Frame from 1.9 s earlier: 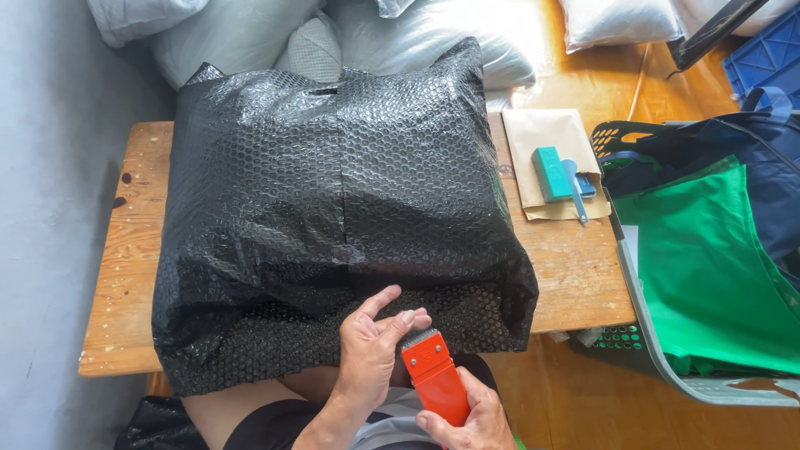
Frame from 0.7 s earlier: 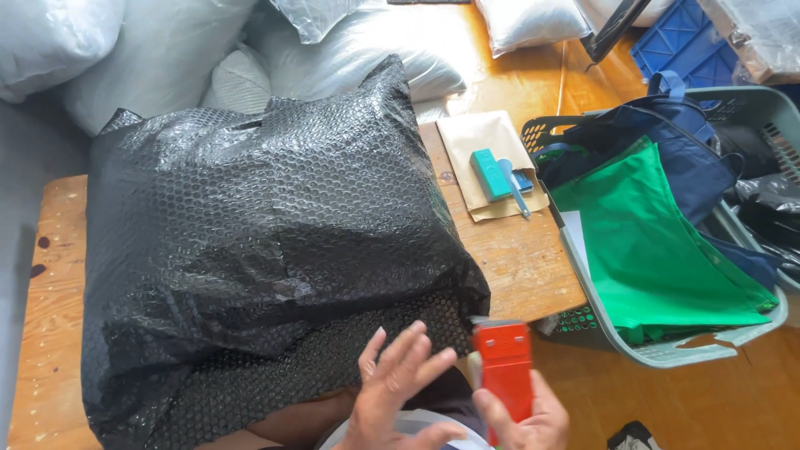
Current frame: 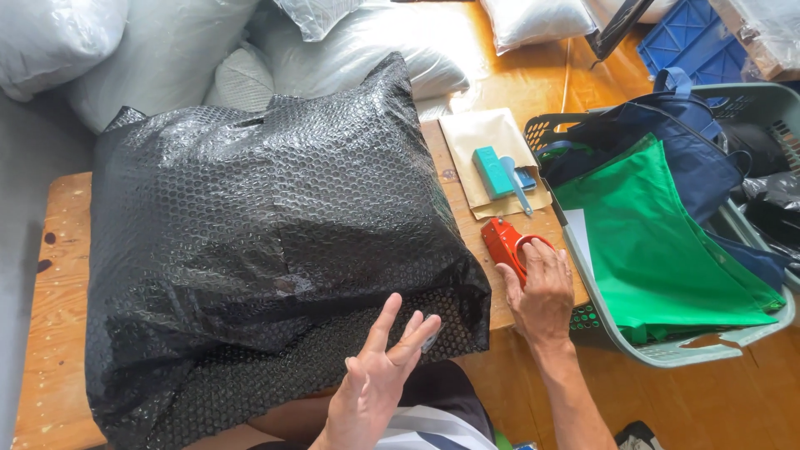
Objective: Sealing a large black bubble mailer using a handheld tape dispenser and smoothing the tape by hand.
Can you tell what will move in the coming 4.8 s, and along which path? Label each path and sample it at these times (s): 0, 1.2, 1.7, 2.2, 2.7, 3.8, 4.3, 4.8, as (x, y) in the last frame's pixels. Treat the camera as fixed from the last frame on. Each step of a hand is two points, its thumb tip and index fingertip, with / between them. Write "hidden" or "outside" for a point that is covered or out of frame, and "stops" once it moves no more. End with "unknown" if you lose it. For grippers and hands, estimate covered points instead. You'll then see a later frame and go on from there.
large black bubble mailer: (280, 254) (280, 254) (280, 254) (280, 254) (280, 254) (280, 254) (287, 249) (301, 260)
piece of clear tape: (429, 341) (514, 346) (617, 292) (613, 285) hidden hidden (602, 298) (602, 298)
left hand: (351, 360)/(399, 300) (483, 404)/(454, 320) (439, 385)/(410, 312) (436, 384)/(408, 312) (424, 377)/(393, 312) (331, 391)/(306, 354) (228, 356)/(208, 351) (161, 388)/(162, 375)
right hand: (501, 267)/(526, 244) (521, 352)/(525, 346) (613, 284)/(625, 282) (606, 283)/(628, 278) (604, 262)/(612, 262) (594, 243)/(599, 233) (443, 314)/(451, 296) (196, 413)/(167, 398)

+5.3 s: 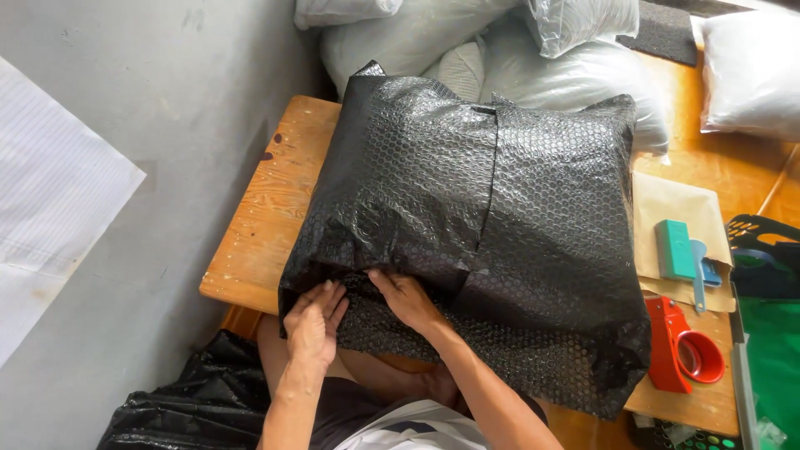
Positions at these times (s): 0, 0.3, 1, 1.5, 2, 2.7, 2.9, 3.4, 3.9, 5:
large black bubble mailer: (475, 238) (470, 235) (467, 233) (452, 227) (434, 222) (430, 220) (428, 219) (431, 219) stops
left hand: (328, 282)/(327, 284) (324, 278)/(314, 291) (322, 287)/(319, 297) (423, 341)/(418, 335) (560, 341)/(579, 330) (588, 339)/(589, 340) (577, 324)/(566, 320) (577, 317)/(560, 311) (568, 322)/(556, 321) (560, 343)/(563, 334)
right hand: (375, 273)/(373, 281) (392, 315)/(388, 305) (383, 326)/(380, 304) (494, 382)/(502, 376) (550, 375)/(549, 386) (548, 381)/(550, 381) (550, 379)/(552, 373) (594, 363)/(637, 357) (605, 326)/(625, 328) (593, 338)/(604, 341)

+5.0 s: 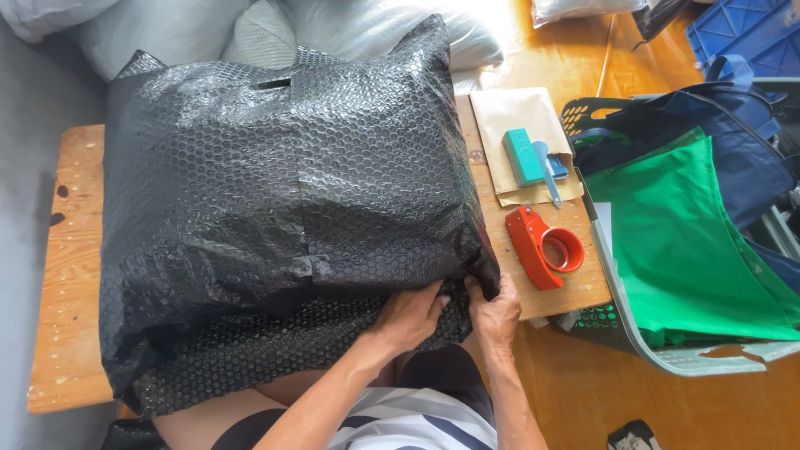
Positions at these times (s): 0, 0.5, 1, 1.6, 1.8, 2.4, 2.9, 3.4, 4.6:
left hand: (439, 301)/(443, 290) (358, 320)/(359, 296) (350, 305)/(350, 283) (339, 286)/(325, 287) (339, 284)/(332, 288) (336, 299)/(322, 290) (342, 372)/(345, 360) (335, 302)/(335, 307) (343, 284)/(341, 290)
right hand: (472, 282)/(483, 280) (471, 277)/(484, 284) (395, 333)/(407, 320) (403, 285)/(413, 280) (399, 281)/(410, 274) (390, 281)/(390, 274) (391, 282)/(392, 271) (394, 275)/(391, 261) (405, 291)/(399, 281)

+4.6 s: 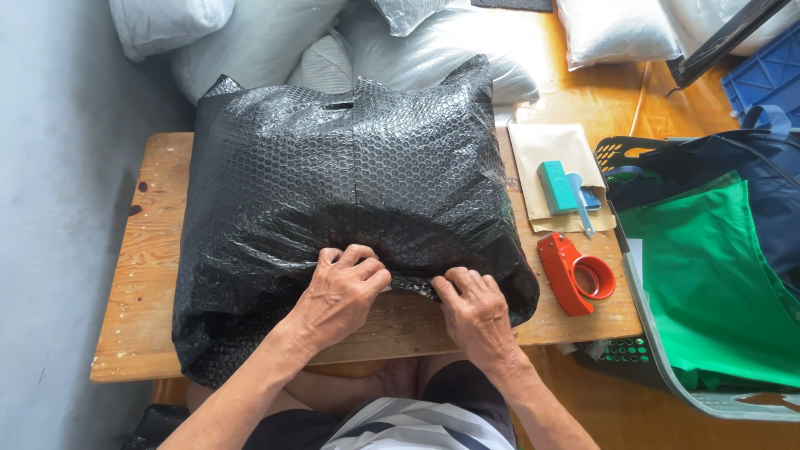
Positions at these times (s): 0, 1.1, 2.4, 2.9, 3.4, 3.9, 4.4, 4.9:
left hand: (386, 279)/(383, 284) (420, 256)/(418, 261) (424, 261)/(420, 259) (424, 259)/(420, 258) (425, 258)/(420, 256) (425, 258)/(419, 257) (424, 259)/(419, 258) (446, 269)/(438, 258)
right hand: (440, 292)/(435, 281) (460, 293)/(472, 266) (515, 277)/(517, 283) (471, 274)/(510, 263) (511, 279)/(518, 278) (495, 271)/(513, 266) (491, 255)/(500, 256) (488, 252)/(505, 245)

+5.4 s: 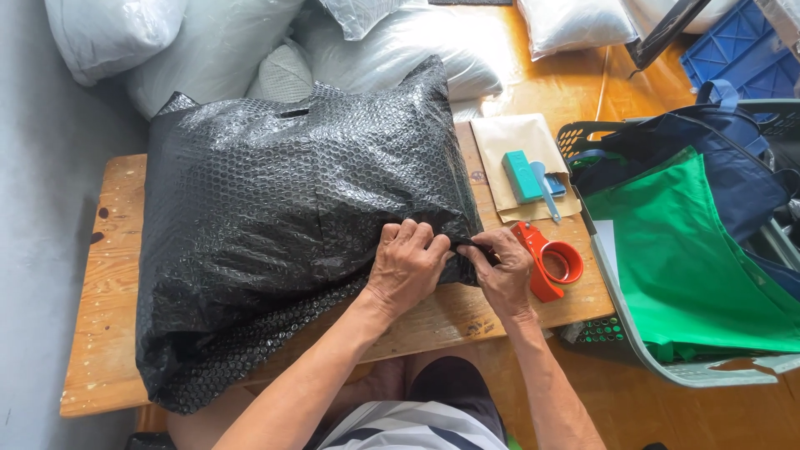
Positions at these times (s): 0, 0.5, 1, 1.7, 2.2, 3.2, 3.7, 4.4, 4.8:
left hand: (451, 243)/(437, 250) (455, 247)/(461, 233) (461, 250)/(461, 234) (461, 247)/(460, 232) (460, 246)/(458, 235) (454, 245)/(460, 242) stops
right hand: (458, 245)/(471, 241) (463, 254)/(473, 240) (468, 250)/(477, 250) (471, 251)/(477, 253) (469, 246)/(471, 246) (493, 276)/(499, 278) (474, 252)/(480, 238) (462, 248)/(469, 245) (463, 249)/(471, 248)

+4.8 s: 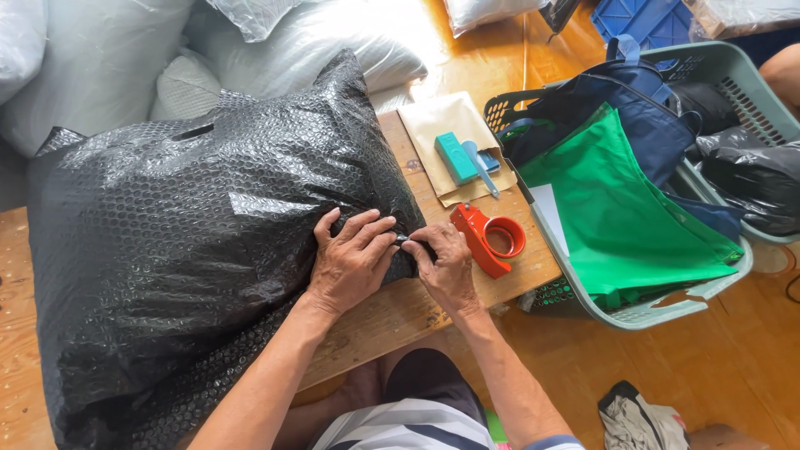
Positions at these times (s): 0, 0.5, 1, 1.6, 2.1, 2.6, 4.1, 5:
piece of clear tape: (528, 301) (528, 301) (528, 299) (431, 260) (404, 236) (403, 229) (381, 263) hidden
right hand: (401, 242)/(409, 239) (525, 323)/(521, 324) (530, 306)/(526, 309) (420, 274)/(455, 255) (399, 250)/(420, 242) (403, 244)/(420, 234) (414, 254)/(411, 254) (400, 244)/(370, 202)

